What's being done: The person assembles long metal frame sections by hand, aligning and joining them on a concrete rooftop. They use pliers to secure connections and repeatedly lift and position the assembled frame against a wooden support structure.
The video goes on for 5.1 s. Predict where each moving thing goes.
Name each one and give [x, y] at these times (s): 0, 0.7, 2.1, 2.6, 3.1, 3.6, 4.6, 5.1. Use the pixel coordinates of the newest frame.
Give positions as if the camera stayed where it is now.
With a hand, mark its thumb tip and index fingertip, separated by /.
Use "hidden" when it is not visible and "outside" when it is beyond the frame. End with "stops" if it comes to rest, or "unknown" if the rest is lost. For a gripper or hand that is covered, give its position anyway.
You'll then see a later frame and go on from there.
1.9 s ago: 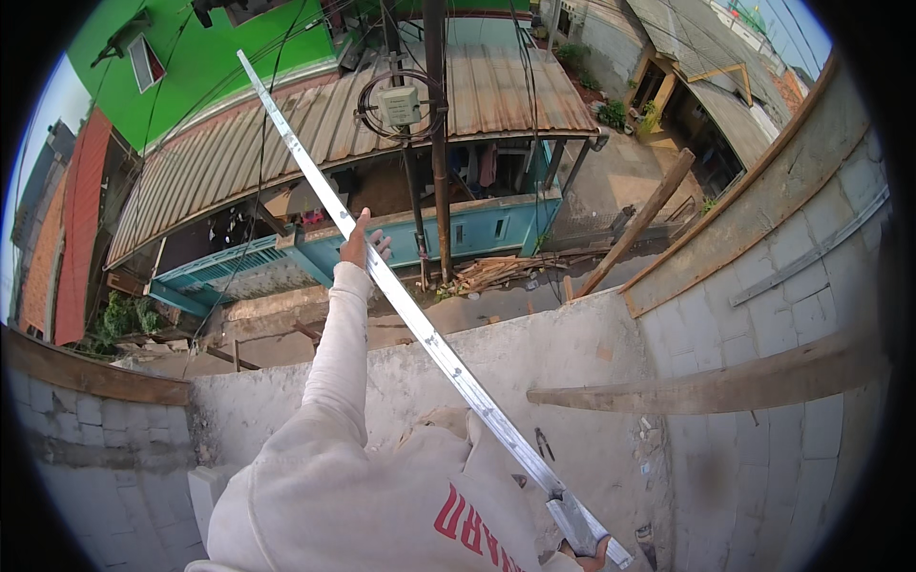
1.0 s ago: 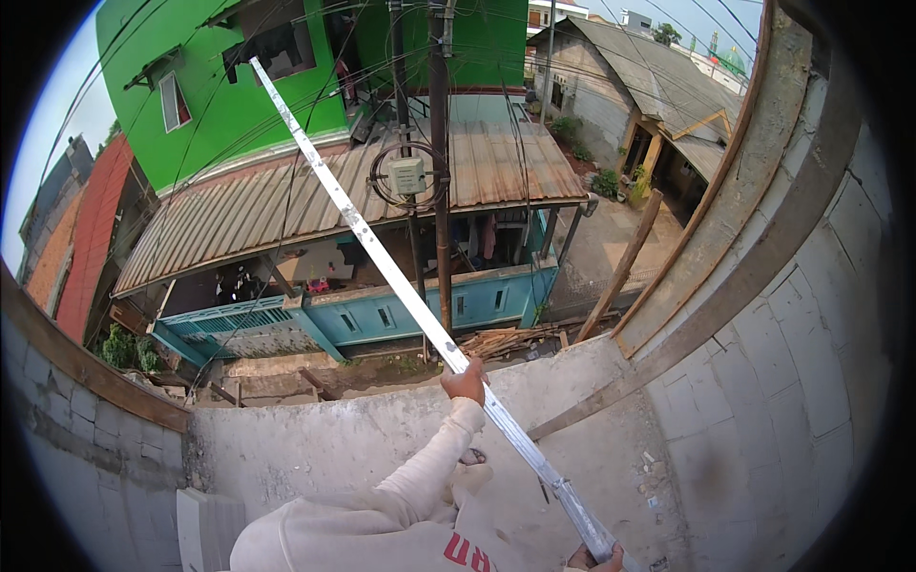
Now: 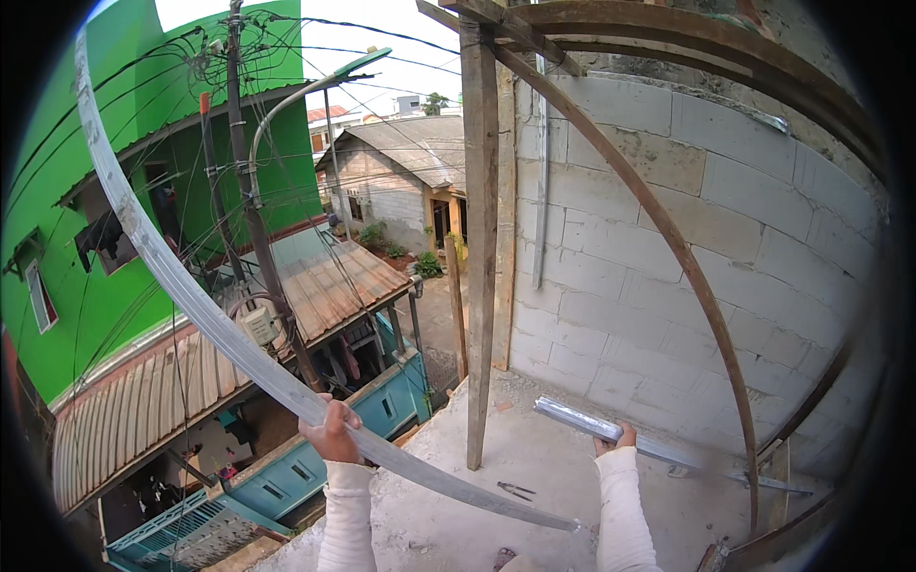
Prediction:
long silver metal channel: [265, 372] [240, 200] [412, 394] [431, 245] [424, 214] [360, 345] [360, 345] [482, 297]
long silver metal channel: [651, 448] [637, 428] [640, 414] [658, 424] [657, 434] [637, 426] [608, 388] [609, 438]
left hand: [336, 401]/[327, 397] [337, 343]/[329, 341] [428, 404]/[411, 398] [426, 428]/[420, 424] [419, 426]/[395, 418] [549, 443]/[521, 434] [538, 330]/[533, 337] [498, 412]/[493, 411]
right hand: [627, 421]/[620, 422] [625, 401]/[615, 402] [645, 395]/[641, 396] [644, 401]/[642, 405] [637, 406]/[631, 410] [621, 403]/[615, 409] [694, 446]/[703, 425] [687, 465]/[689, 452]

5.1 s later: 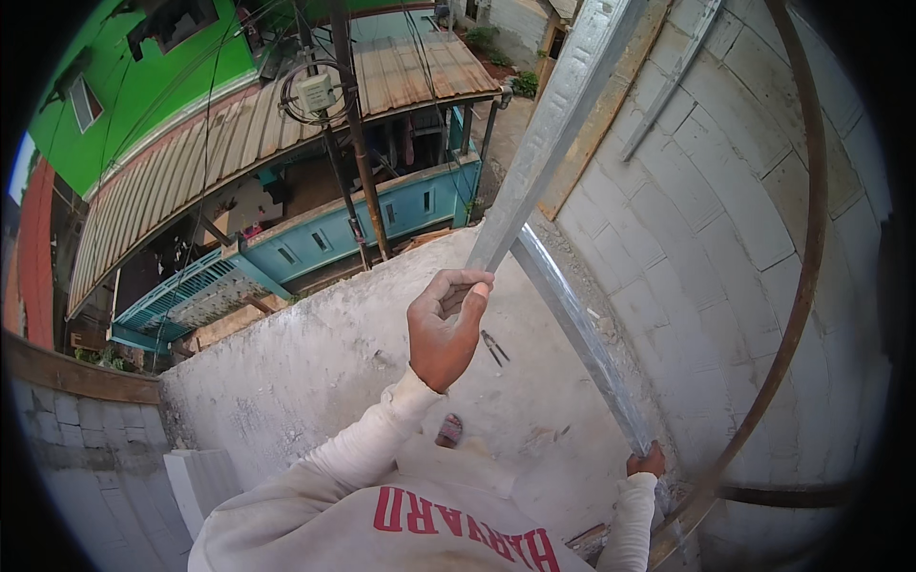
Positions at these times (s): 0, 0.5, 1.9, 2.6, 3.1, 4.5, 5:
long silver metal channel: [601, 365] [556, 324] [557, 411] [389, 311] [339, 187] hidden [54, 368]
left hand: [485, 291]/[484, 281] [466, 405]/[462, 402] [405, 236]/[400, 242] [260, 274]/[267, 273] [329, 437]/[335, 440] [96, 468]/[73, 452] [74, 418]/[88, 404]
right hand: [642, 455]/[653, 443] [584, 388]/[598, 370] [550, 418]/[558, 405] [415, 348]/[427, 332] [322, 240]/[349, 215] unknown

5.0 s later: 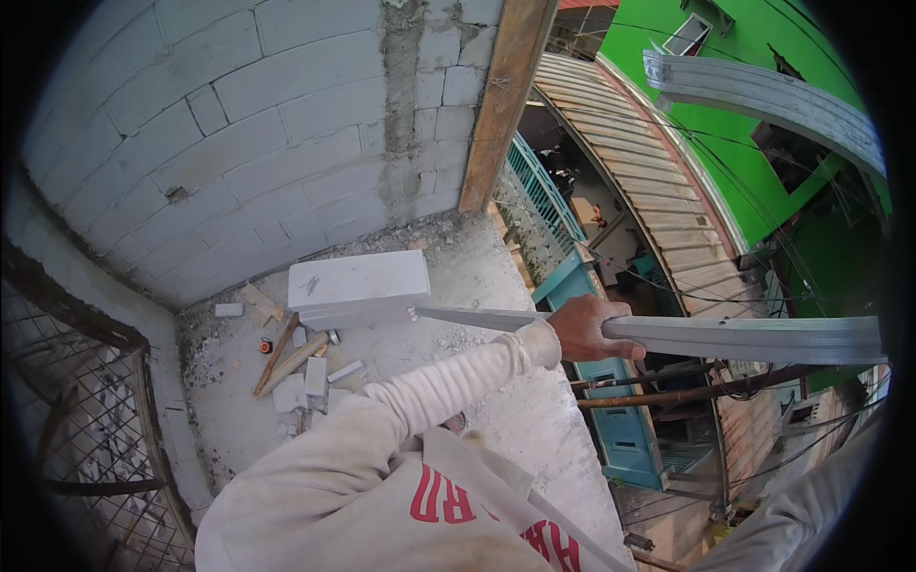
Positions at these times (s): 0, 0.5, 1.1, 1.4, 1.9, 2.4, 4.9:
long silver metal channel: [716, 337] [755, 223] [832, 290] [838, 293] [817, 236] [670, 142] [681, 220]
left hand: [640, 358]/[619, 334] [675, 219]/[654, 196] [738, 65]/[749, 32] [806, 236]/[817, 209] [831, 184]/[826, 166] [841, 167]/[844, 154] unknown

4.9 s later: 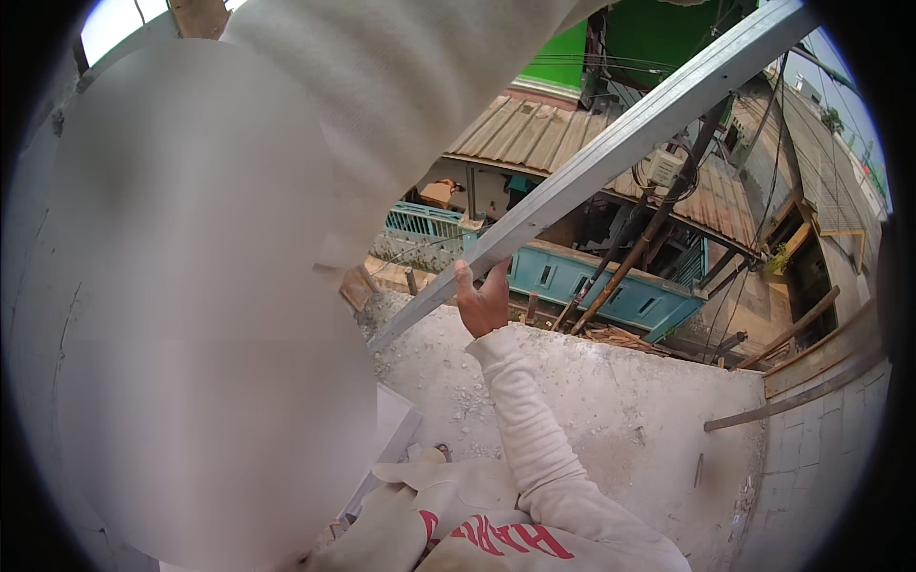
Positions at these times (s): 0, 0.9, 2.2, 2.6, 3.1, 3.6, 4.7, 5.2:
long silver metal channel: hidden hidden [831, 221] [820, 203] [828, 219] [880, 260] [883, 315] [879, 313]
long silver metal channel: [572, 183] [806, 226] [732, 279] [725, 286] [736, 319] [765, 340] [778, 359] [772, 356]
left hand: outside [856, 201]/[835, 160] [834, 283]/[829, 224] [820, 257]/[801, 225] [826, 234]/[806, 236] [830, 306]/[831, 281] [822, 355]/[836, 341] [825, 354]/[832, 345]
right hand: [460, 263]/[492, 239] [560, 314]/[579, 308] [663, 295]/[678, 284] [654, 307]/[668, 296] [664, 327]/[675, 319] [707, 333]/[714, 331] [778, 382]/[762, 345] [773, 365]/[759, 348]

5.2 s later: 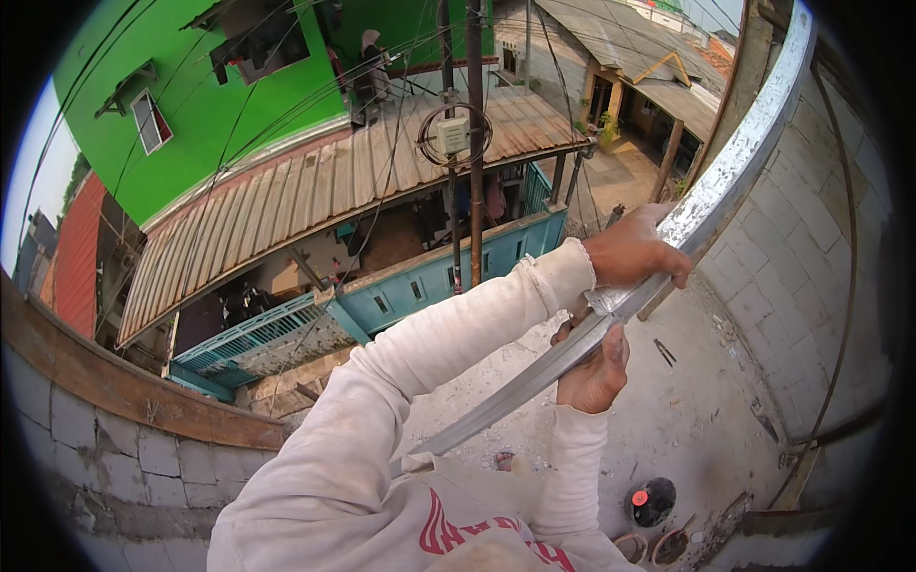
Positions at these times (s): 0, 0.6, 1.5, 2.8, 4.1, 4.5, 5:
long silver metal channel: [737, 150] [701, 182] [727, 80] [752, 71] [688, 147] [633, 185] [653, 157]
long silver metal channel: [615, 315] [601, 327] [686, 237] [653, 211] [591, 302] [507, 339] [591, 266]
left hand: [687, 275]/[692, 240] [678, 263]/[676, 244] [642, 214]/[631, 185] [645, 200]/[619, 202] [614, 200]/[608, 208] [458, 379]/[428, 350] [485, 191]/[501, 183]
right hand: [620, 331]/[595, 311] [630, 320]/[590, 313] [626, 304]/[590, 309] [647, 224]/[621, 216] [640, 212]/[631, 205] [609, 191]/[628, 197] [597, 211]/[604, 206]

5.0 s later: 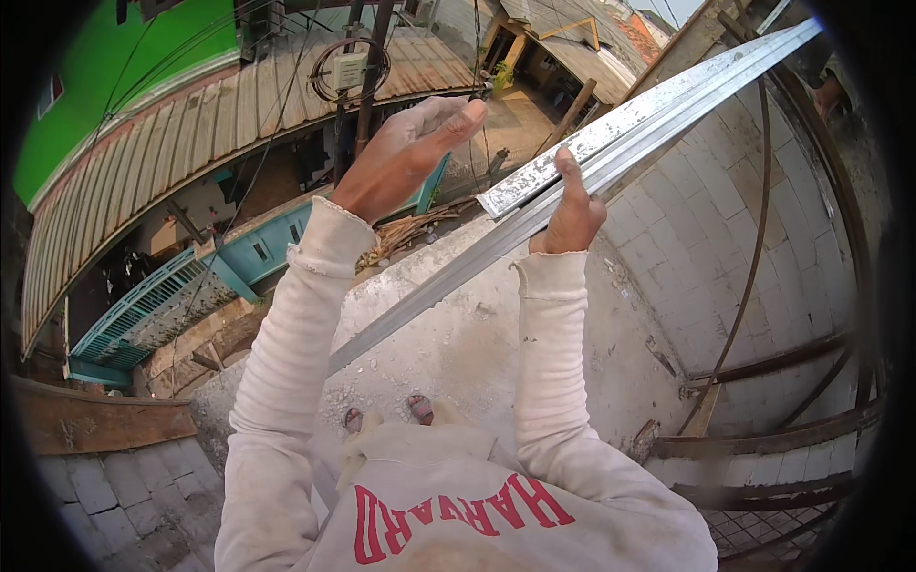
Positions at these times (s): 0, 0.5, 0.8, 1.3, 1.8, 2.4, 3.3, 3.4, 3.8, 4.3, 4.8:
long silver metal channel: [630, 117] [640, 101] [637, 85] [682, 73] [686, 81] [543, 153] [525, 150] [525, 148] [529, 149] [542, 145] [527, 157]
long silver metal channel: [551, 207] [526, 211] [551, 169] [599, 151] [605, 169] [486, 290] [485, 289] [481, 288] [488, 308] [489, 329] [475, 331]
left hand: [482, 117]/[464, 113] [537, 189]/[503, 187] [510, 218]/[509, 183] [501, 234]/[483, 208] [519, 230]/[497, 209] [509, 250]/[494, 239] [495, 240]/[483, 231] [494, 239]/[480, 230] [500, 232]/[488, 227] [510, 222]/[495, 223] [496, 238]/[481, 228]
right hand: [567, 156]/[566, 151] [574, 164]/[540, 158] [555, 158]/[513, 166] [662, 147]/[616, 131] [664, 138]/[629, 133] [685, 155]/[655, 156] [583, 200]/[590, 199] [586, 196]/[593, 196] [617, 210]/[605, 222] [631, 231]/[607, 237] [622, 235]/[603, 242]

